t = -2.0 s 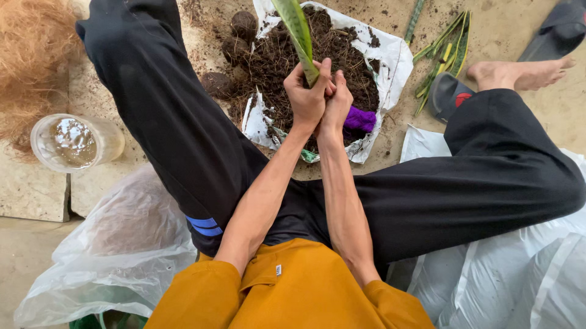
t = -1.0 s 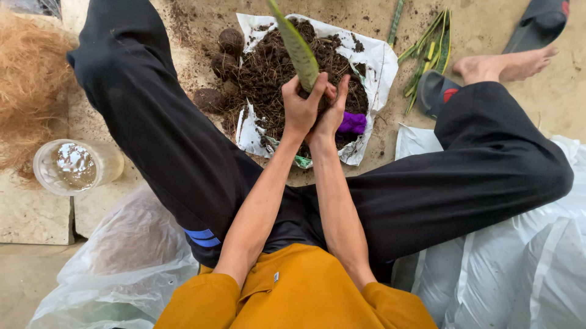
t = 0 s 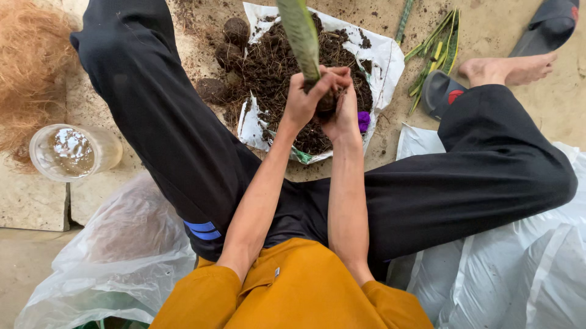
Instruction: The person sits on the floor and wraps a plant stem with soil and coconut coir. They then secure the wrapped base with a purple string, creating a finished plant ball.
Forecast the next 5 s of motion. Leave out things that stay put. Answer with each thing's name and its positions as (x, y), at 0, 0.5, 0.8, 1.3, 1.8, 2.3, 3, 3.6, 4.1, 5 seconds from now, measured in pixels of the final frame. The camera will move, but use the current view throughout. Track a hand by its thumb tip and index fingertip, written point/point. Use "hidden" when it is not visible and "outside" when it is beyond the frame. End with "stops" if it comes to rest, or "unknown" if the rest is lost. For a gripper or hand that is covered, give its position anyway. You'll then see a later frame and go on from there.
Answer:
snake plant leaf with soil ball: (309, 64) (310, 79) (304, 79) (328, 64) (305, 69) (304, 82) (311, 79) (338, 67) (338, 78) (349, 93)
left hand: (330, 77)/(340, 81) (329, 87)/(332, 89) (326, 86)/(329, 88) (339, 91)/(339, 77) (332, 72)/(330, 77) (333, 77)/(326, 83) (342, 88)/(339, 82) (321, 66)/(337, 63) (315, 73)/(321, 62) (325, 74)/(328, 86)
right hand: (348, 72)/(320, 72) (337, 79)/(321, 75) (330, 83)/(325, 76) (358, 65)/(324, 83) (375, 82)/(334, 58) (340, 69)/(316, 72) (343, 80)/(328, 76) (345, 73)/(320, 71) (332, 77)/(315, 77) (342, 69)/(322, 80)

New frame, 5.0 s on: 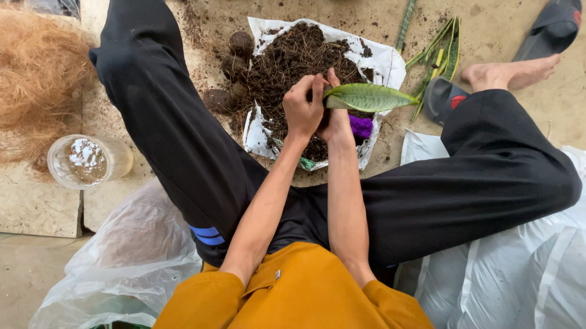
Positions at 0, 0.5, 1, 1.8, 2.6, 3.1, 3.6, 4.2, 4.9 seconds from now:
snake plant leaf with soil ball: (344, 96) (338, 96) (321, 83) (338, 87) (327, 88) (327, 83) (340, 90) (337, 93) (327, 67)
left hand: (319, 78)/(323, 90) (314, 84)/(317, 92) (298, 80)/(300, 85) (315, 86)/(328, 90) (300, 87)/(310, 88) (307, 88)/(318, 87) (310, 83)/(324, 88) (307, 83)/(314, 99) (305, 82)/(308, 79)
right hand: (336, 73)/(317, 84) (330, 76)/(314, 91) (318, 87)/(305, 90) (345, 77)/(322, 82) (319, 86)/(307, 88) (324, 82)/(309, 85) (341, 81)/(320, 84) (326, 85)/(310, 90) (331, 88)/(315, 88)

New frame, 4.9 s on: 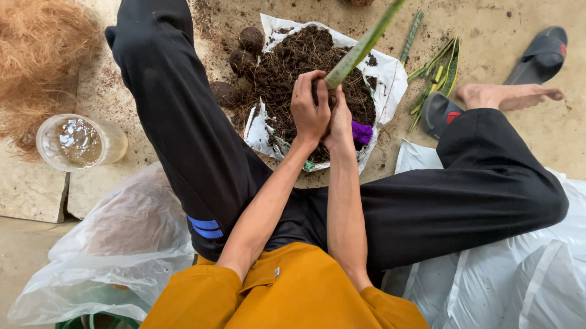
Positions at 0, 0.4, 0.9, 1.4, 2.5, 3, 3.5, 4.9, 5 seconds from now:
snake plant leaf with soil ball: (341, 71) (354, 102) (344, 94) (356, 95) (352, 99) (347, 88) (349, 91) (343, 95) (343, 87)
left hand: (322, 83)/(322, 81) (328, 85)/(339, 102) (321, 84)/(335, 88) (333, 88)/(342, 99) (334, 86)/(335, 104) (327, 88)/(338, 84) (321, 83)/(327, 78) (307, 88)/(321, 80) (313, 91)/(324, 80)
right hand: (341, 93)/(324, 91) (356, 86)/(327, 91) (344, 86)/(328, 90) (358, 90)/(335, 89) (349, 87)/(335, 84) (357, 88)/(333, 87) (344, 82)/(326, 88) (345, 84)/(325, 88) (347, 85)/(332, 82)

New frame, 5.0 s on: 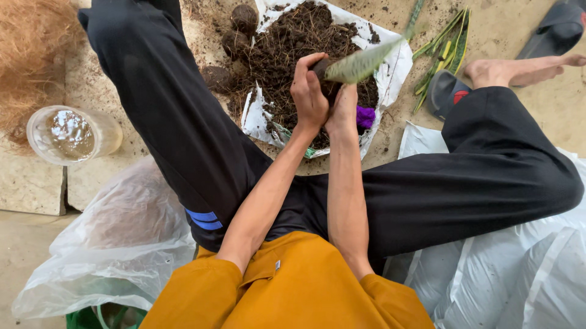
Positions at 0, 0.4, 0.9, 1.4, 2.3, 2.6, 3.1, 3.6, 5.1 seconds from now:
snake plant leaf with soil ball: (342, 70) (363, 82) (359, 77) (325, 54) (342, 82) (352, 71) (348, 89) (354, 84) (305, 90)
left hand: (311, 76)/(322, 63) (318, 76)/(339, 74) (330, 65)/(337, 74) (314, 62)/(320, 50) (325, 66)/(327, 56) (319, 68)/(340, 67) (327, 69)/(332, 62) (338, 70)/(345, 56) (293, 70)/(329, 68)
right hand: (348, 67)/(332, 65) (364, 60)/(338, 68) (356, 62)/(335, 73) (353, 64)/(329, 67) (359, 67)/(334, 70) (354, 63)/(338, 61) (349, 61)/(325, 69) (371, 56)/(328, 64) (371, 59)/(319, 70)

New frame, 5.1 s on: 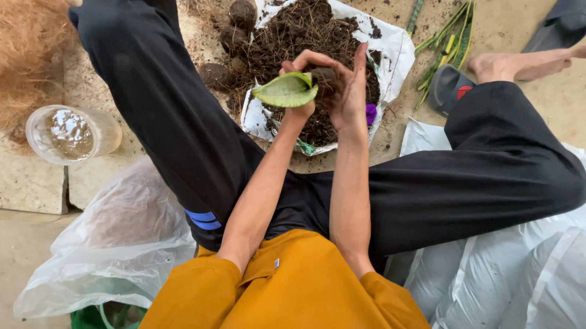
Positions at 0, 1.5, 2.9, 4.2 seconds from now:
snake plant leaf with soil ball: (304, 88) (325, 55) outside outside
left hand: (291, 67)/(329, 65) (312, 53)/(319, 51) (297, 63)/(292, 59) (329, 87)/(323, 88)
right hand: (371, 55)/(319, 67) (333, 65)/(322, 74) (344, 64)/(346, 48) (347, 86)/(345, 73)

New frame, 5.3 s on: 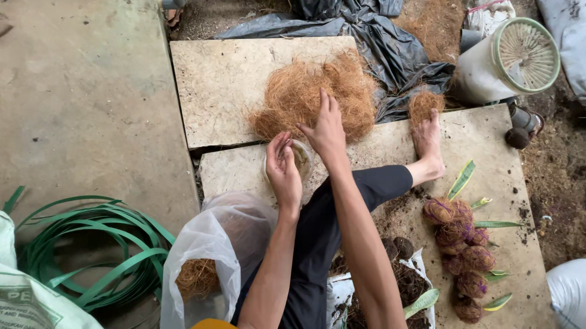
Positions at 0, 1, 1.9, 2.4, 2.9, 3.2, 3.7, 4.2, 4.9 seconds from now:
clump of coconut coir: (307, 99) (284, 96) (273, 89) (272, 83) (291, 60) (295, 69) (338, 81) (444, 181) (416, 227)
left hand: (287, 147)/(284, 132) (273, 133)/(274, 123) (258, 143)/(245, 127) (238, 121)/(225, 116) (279, 89)/(275, 78) (266, 89)/(258, 83) (305, 101)/(300, 86) (440, 192)/(424, 156) (432, 207)/(440, 220)
right hand: (298, 125)/(326, 87) (287, 137)/(311, 90) (259, 125)/(278, 98) (291, 83)/(287, 90) (293, 85)/(305, 65) (303, 82)/(300, 79) (379, 83)/(378, 81) (465, 216)/(476, 209) (440, 242)/(490, 241)

